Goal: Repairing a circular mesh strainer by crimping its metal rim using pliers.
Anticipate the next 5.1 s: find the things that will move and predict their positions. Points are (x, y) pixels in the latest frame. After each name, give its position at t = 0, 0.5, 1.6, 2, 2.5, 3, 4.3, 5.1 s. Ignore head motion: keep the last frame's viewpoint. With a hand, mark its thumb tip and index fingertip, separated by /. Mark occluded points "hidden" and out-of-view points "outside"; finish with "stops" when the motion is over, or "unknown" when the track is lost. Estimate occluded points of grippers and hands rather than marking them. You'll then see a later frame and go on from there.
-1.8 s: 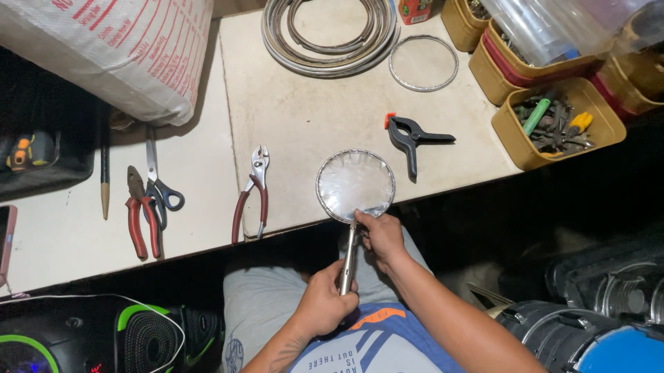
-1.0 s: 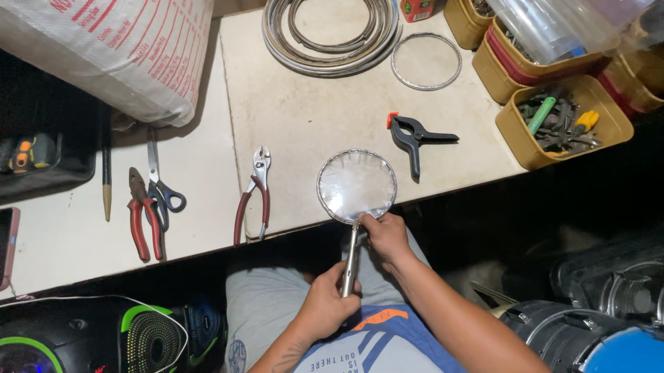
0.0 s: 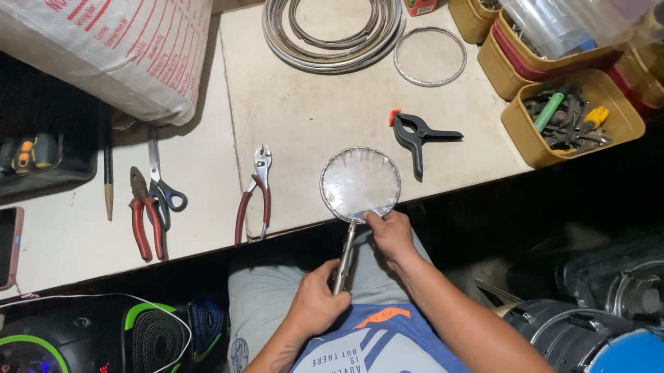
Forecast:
round metal-rimmed strainer with wrinkled clear mesh: (360, 184) (360, 185) (357, 182) (360, 179) (354, 194) (344, 199) (337, 184) (336, 184)
silver locking pliers: (343, 264) (347, 264) (349, 264) (354, 248) (351, 263) (349, 264) (341, 243) (340, 242)
slip-joint pliers with dark red handles: (257, 188) (257, 188) (257, 188) (257, 188) (277, 203) (321, 256) (311, 243) (317, 244)
left hand: (344, 295)/(347, 266) (349, 294)/(345, 296) (350, 266)/(349, 272) (292, 221)/(293, 228) (268, 228)/(265, 238) (316, 289)/(333, 268) (306, 272)/(318, 270) (313, 272)/(320, 274)
right hand: (367, 214)/(365, 219) (367, 214)/(366, 221) (377, 271)/(373, 241) (340, 305)/(337, 297) (331, 322)/(344, 319) (326, 324)/(343, 326) (320, 299)/(337, 300) (318, 297)/(335, 300)

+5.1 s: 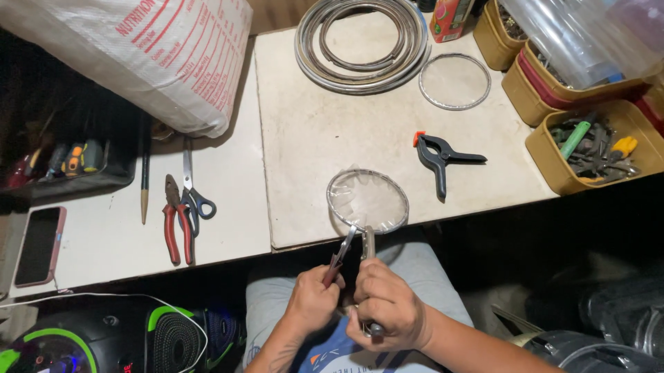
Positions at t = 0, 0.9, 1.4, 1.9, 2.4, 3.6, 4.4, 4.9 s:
round metal-rimmed strainer with wrinkled clear mesh: (367, 201) (365, 204) (365, 207) (363, 207) (365, 206) (374, 212) stops
silver locking pliers: (369, 257) (356, 263) (360, 266) (361, 267) (364, 262) (371, 283) (381, 278) (382, 273)
left hand: (333, 286)/(340, 288) (346, 297)/(340, 302) (336, 291)/(350, 284) (335, 291)/(347, 287) (340, 294)/(339, 299) (330, 295)/(326, 301) (326, 290)/(336, 288) (333, 294)/(349, 286)
right hand: (346, 310)/(362, 314) (326, 322)/(340, 321) (333, 320)/(351, 327) (334, 319)/(352, 327) (337, 317)/(351, 320) (347, 333)/(369, 341) (360, 338)/(384, 341) (361, 333)/(385, 338)

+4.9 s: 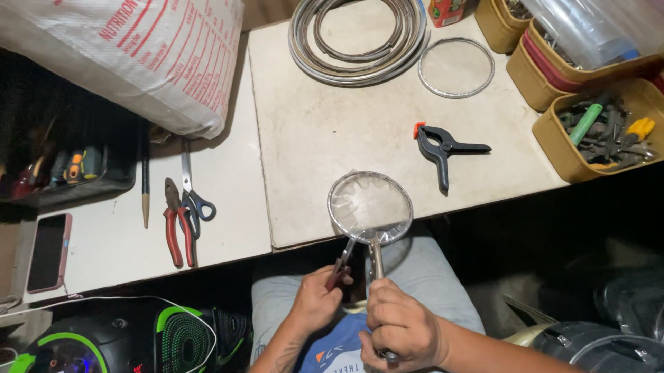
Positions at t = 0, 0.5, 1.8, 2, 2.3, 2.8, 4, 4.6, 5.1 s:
silver locking pliers: (378, 274) (374, 272) (369, 273) (368, 278) (367, 275) (368, 275) (366, 274) (361, 273) (360, 269)
slip-joint pliers with dark red handles: (340, 265) (339, 263) (345, 263) (325, 263) (326, 262) (328, 260) stops
left hand: (334, 292)/(350, 284) (338, 286)/(338, 291) (336, 289)/(347, 286) (316, 296)/(331, 293) (316, 294)/(330, 293) (315, 293)/(331, 289) (327, 285)/(316, 295) (322, 302)/(337, 295) (322, 301)/(335, 297)
right hand: (357, 336)/(381, 341) (351, 335)/(377, 341) (343, 330)/(363, 334) (344, 325)/(365, 334) (344, 323)/(360, 329) (344, 322)/(361, 330) (338, 321)/(361, 330) (335, 322)/(355, 329) (335, 320)/(356, 326)

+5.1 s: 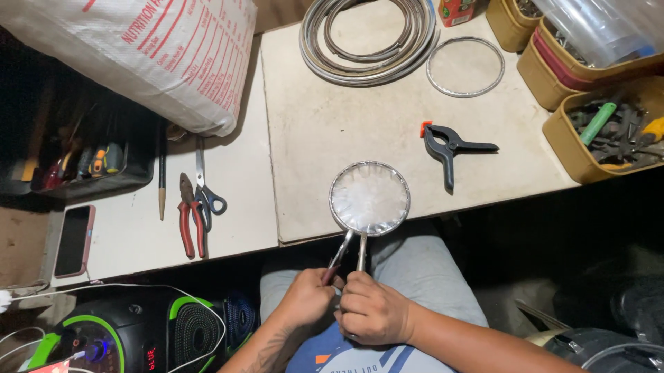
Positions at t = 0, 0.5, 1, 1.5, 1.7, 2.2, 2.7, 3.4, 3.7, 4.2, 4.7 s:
round metal-rimmed strainer with wrinkled clear mesh: (369, 198) (369, 198) (364, 199) (361, 177) (355, 177) (389, 197) (399, 207) (403, 207) stops
silver locking pliers: (361, 265) (361, 265) (358, 267) (350, 241) (348, 251) (347, 270) (348, 275) (342, 272) (308, 263) (213, 214) (219, 205)
slip-joint pliers with dark red handles: (337, 259) (343, 261) (338, 261) (290, 204) (285, 193) stops
left hand: (326, 297)/(339, 293) (338, 288)/(333, 295) (330, 296)/(336, 295) (284, 232)/(280, 222) (311, 216)/(298, 206) (341, 288)/(343, 290) (332, 300)/(332, 287) (328, 288)/(326, 290) (316, 284)/(313, 269) (221, 245)/(212, 223) (231, 226)/(232, 225)
right hand: (335, 313)/(355, 320) (334, 315)/(350, 319) (334, 318)/(354, 321) (328, 281)/(330, 274) (332, 284)/(339, 272) (390, 229)/(380, 246) (390, 238)/(384, 253) (393, 233)/(390, 253) (393, 230)/(392, 248) stops

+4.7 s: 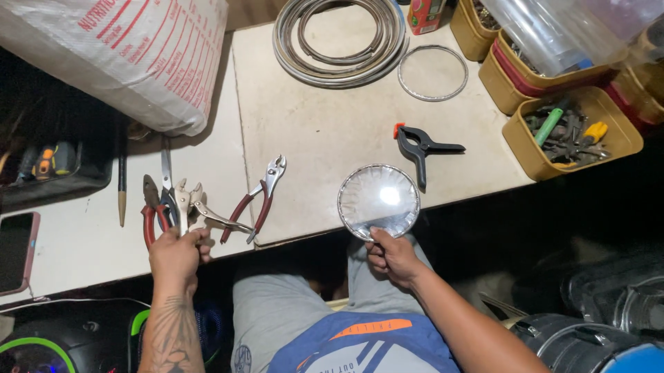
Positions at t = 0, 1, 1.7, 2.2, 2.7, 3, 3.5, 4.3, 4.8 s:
round metal-rimmed strainer with wrinkled clear mesh: (379, 203) (375, 198) (365, 189) (362, 197) stops
silver locking pliers: (188, 210) (207, 209) stops
slip-joint pliers with dark red handles: (261, 193) (267, 171) (318, 252) (331, 260) stops
left hand: (201, 232)/(203, 231) (264, 189)/(258, 194) (317, 288)/(330, 275) (324, 293)/(342, 270) (333, 284)/(347, 266) (331, 282)/(344, 276) (330, 283)/(334, 288) (329, 284)/(344, 275) (330, 285)/(335, 288)
right hand: (371, 228)/(369, 246) (369, 223)/(368, 239) (360, 212)/(368, 225) (361, 219)/(364, 237) (362, 219)/(364, 238) (361, 220)/(363, 239) (360, 223)/(364, 240) (355, 222)/(363, 240) (353, 222)/(362, 239)

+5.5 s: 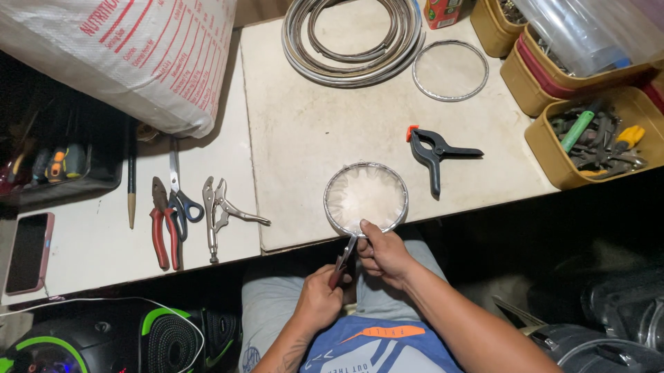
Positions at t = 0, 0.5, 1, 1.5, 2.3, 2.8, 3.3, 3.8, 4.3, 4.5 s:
left hand: (335, 290)/(349, 281) (333, 295)/(344, 293) (339, 293)/(340, 301) (328, 304)/(343, 292) (322, 299)/(335, 291) (326, 290)/(318, 298) (322, 302)/(335, 296) (322, 304)/(337, 298) stops

